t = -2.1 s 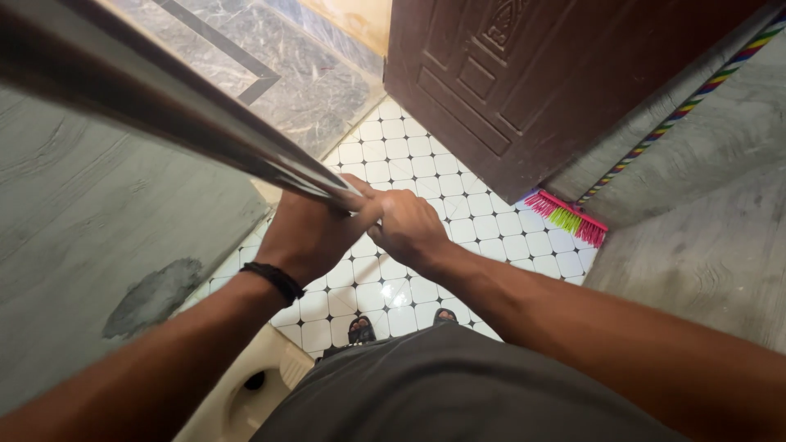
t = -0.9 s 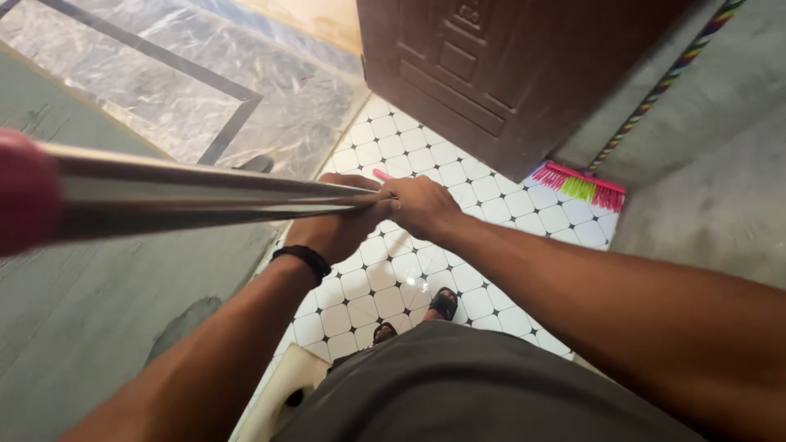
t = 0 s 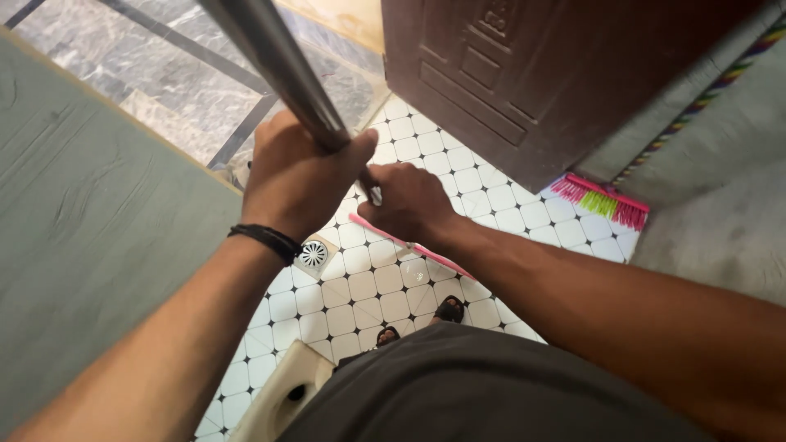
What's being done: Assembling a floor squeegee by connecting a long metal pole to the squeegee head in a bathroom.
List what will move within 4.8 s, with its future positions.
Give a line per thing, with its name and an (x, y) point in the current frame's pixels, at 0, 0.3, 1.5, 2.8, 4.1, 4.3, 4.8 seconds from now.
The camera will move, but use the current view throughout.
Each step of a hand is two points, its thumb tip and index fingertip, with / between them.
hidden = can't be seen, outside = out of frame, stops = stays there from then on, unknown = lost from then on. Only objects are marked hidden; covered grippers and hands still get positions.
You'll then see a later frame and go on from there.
pink floor squeegee with long metal pole: (327, 129) (351, 126) (351, 168) (299, 175) (357, 152) (354, 156) (304, 167)
left hand: (371, 143)/(353, 164) (380, 144)/(362, 161) (404, 197)/(398, 197) (329, 192)/(328, 199) (406, 177)/(394, 164) (397, 181)/(386, 186) (345, 182)/(330, 202)
right hand: (362, 210)/(370, 197) (372, 205)/(387, 201) (400, 220)/(412, 217) (349, 231)/(360, 228) (402, 192)/(410, 192) (392, 195)/(396, 189) (359, 213)/(363, 205)

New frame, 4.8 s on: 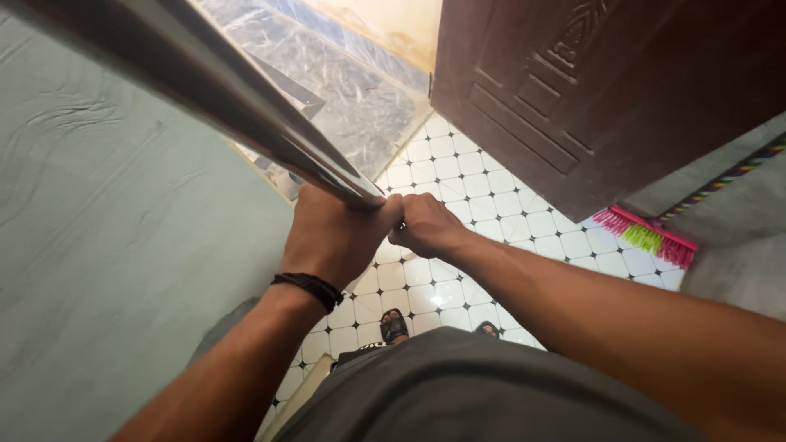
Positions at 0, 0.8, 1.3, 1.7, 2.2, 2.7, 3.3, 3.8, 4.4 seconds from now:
pink floor squeegee with long metal pole: (350, 187) (346, 142) (378, 147) (355, 160) (332, 208) (314, 172) (315, 169) (359, 174) (342, 205)
left hand: (392, 203)/(376, 221) (377, 159)/(367, 175) (412, 172)/(405, 173) (390, 181)/(376, 192) (375, 228)/(356, 239) (355, 192)/(345, 205) (354, 185)/(349, 200) (418, 202)/(395, 213) (396, 231)/(371, 239)
right hand: (394, 233)/(398, 226) (374, 219)/(386, 223) (412, 206)/(420, 202) (395, 219)/(392, 209) (389, 250)/(370, 251) (366, 233)/(369, 228) (360, 237)/(373, 233) (416, 227)/(391, 219) (392, 257)/(399, 249)

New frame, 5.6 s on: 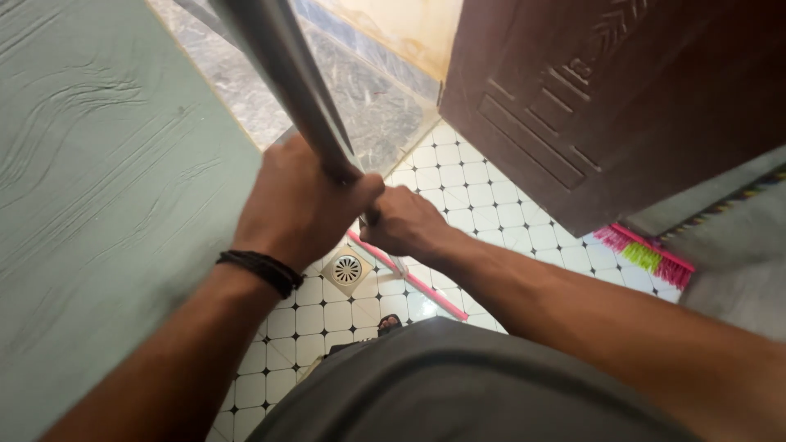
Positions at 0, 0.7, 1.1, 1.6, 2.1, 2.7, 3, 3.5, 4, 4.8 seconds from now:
pink floor squeegee with long metal pole: (339, 160) (318, 139) (308, 141) (345, 163) (356, 161) (367, 174) (354, 186) (366, 171) (371, 160) (389, 155)
left hand: (370, 180)/(348, 192) (346, 161)/(328, 166) (343, 161)/(320, 166) (374, 180)/(351, 186) (392, 191)/(378, 198) (402, 203)/(383, 209) (398, 207)/(379, 214) (404, 189)/(384, 191) (405, 176)/(382, 177) (414, 160)/(395, 180)
right hand: (370, 235)/(375, 232) (361, 208)/(361, 198) (358, 213)/(358, 211) (367, 240)/(369, 238) (396, 225)/(403, 226) (405, 237)/(408, 231) (397, 240)/(395, 231) (392, 243)/(389, 227) (386, 241)/(390, 223) (381, 227)/(393, 217)

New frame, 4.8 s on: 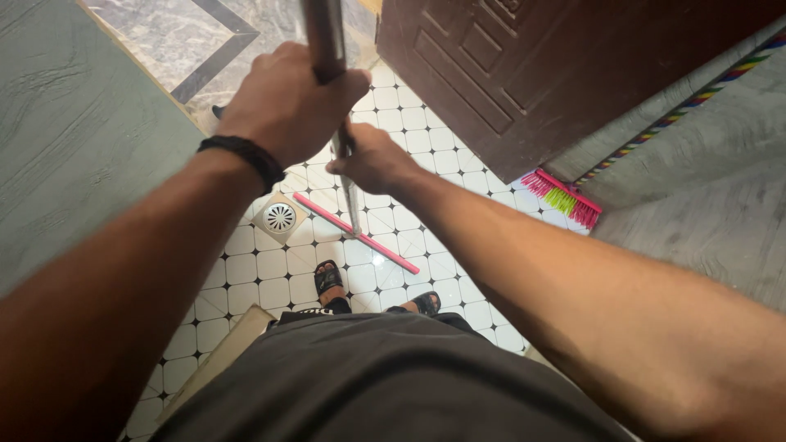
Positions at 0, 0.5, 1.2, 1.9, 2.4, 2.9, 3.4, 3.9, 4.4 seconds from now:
pink floor squeegee with long metal pole: (332, 76) (305, 61) (239, 82) (226, 66) (231, 46) (271, 78) (239, 70) (210, 52) (224, 63)
left hand: (361, 79)/(340, 106) (301, 11)/(292, 47) (276, 95)/(267, 124) (271, 82)/(240, 94) (261, 60)/(240, 84) (298, 95)/(289, 115) (264, 88)/(240, 103) (234, 70)/(221, 92) (244, 71)/(222, 83)
right hand: (326, 167)/(341, 155) (315, 114)/(324, 104) (287, 162)/(298, 159) (270, 162)/(286, 158) (260, 144)/(280, 149) (310, 144)/(325, 146) (268, 162)/(285, 154) (263, 144)/(279, 144) (265, 165)/(270, 154)

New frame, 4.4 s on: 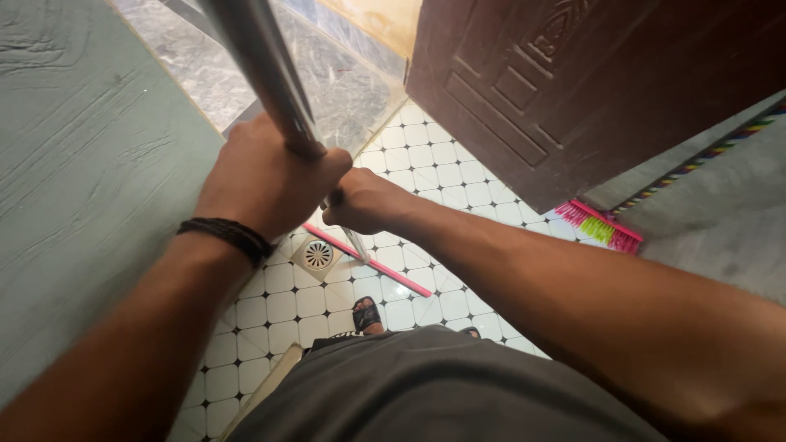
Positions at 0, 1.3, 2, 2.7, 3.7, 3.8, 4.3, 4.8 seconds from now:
pink floor squeegee with long metal pole: (303, 138) (288, 143) (338, 156) (443, 100) (420, 168) (420, 170) (409, 187) (428, 191)
left hand: (331, 152)/(308, 159) (317, 160)/(293, 173) (380, 175)/(364, 182) (456, 124)/(424, 131) (237, 302)/(196, 256) (229, 305)/(186, 261) (220, 289)/(180, 244) (266, 304)/(237, 256)
right hand: (327, 218)/(330, 207) (319, 206)/(323, 200) (367, 207)/(371, 199) (401, 183)/(401, 183) (419, 154)/(412, 154) (420, 153)/(415, 153) (397, 168)/(404, 171) (403, 199)/(405, 201)

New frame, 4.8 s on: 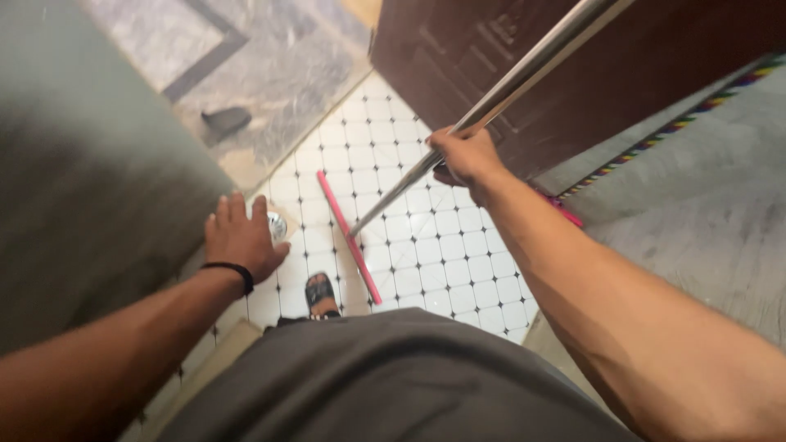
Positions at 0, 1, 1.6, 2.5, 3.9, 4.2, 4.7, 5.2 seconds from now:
pink floor squeegee with long metal pole: (457, 133) (590, 137) (622, 139) (599, 179) (504, 233) (509, 257) (473, 285) (481, 313)
left hand: (286, 243)/(257, 193) (391, 209)/(372, 158) (438, 191)/(426, 144) (367, 192)/(354, 170) (440, 205)/(443, 200) (444, 218)/(421, 202) (423, 238)/(407, 222) (412, 239)/(409, 227)
right hand: (432, 139)/(432, 143) (532, 144)/(537, 153) (567, 139)/(565, 145) (578, 160)/(576, 168) (496, 177)/(475, 184) (502, 199)/(475, 202) (468, 228)/(445, 244) (476, 253)/(452, 245)

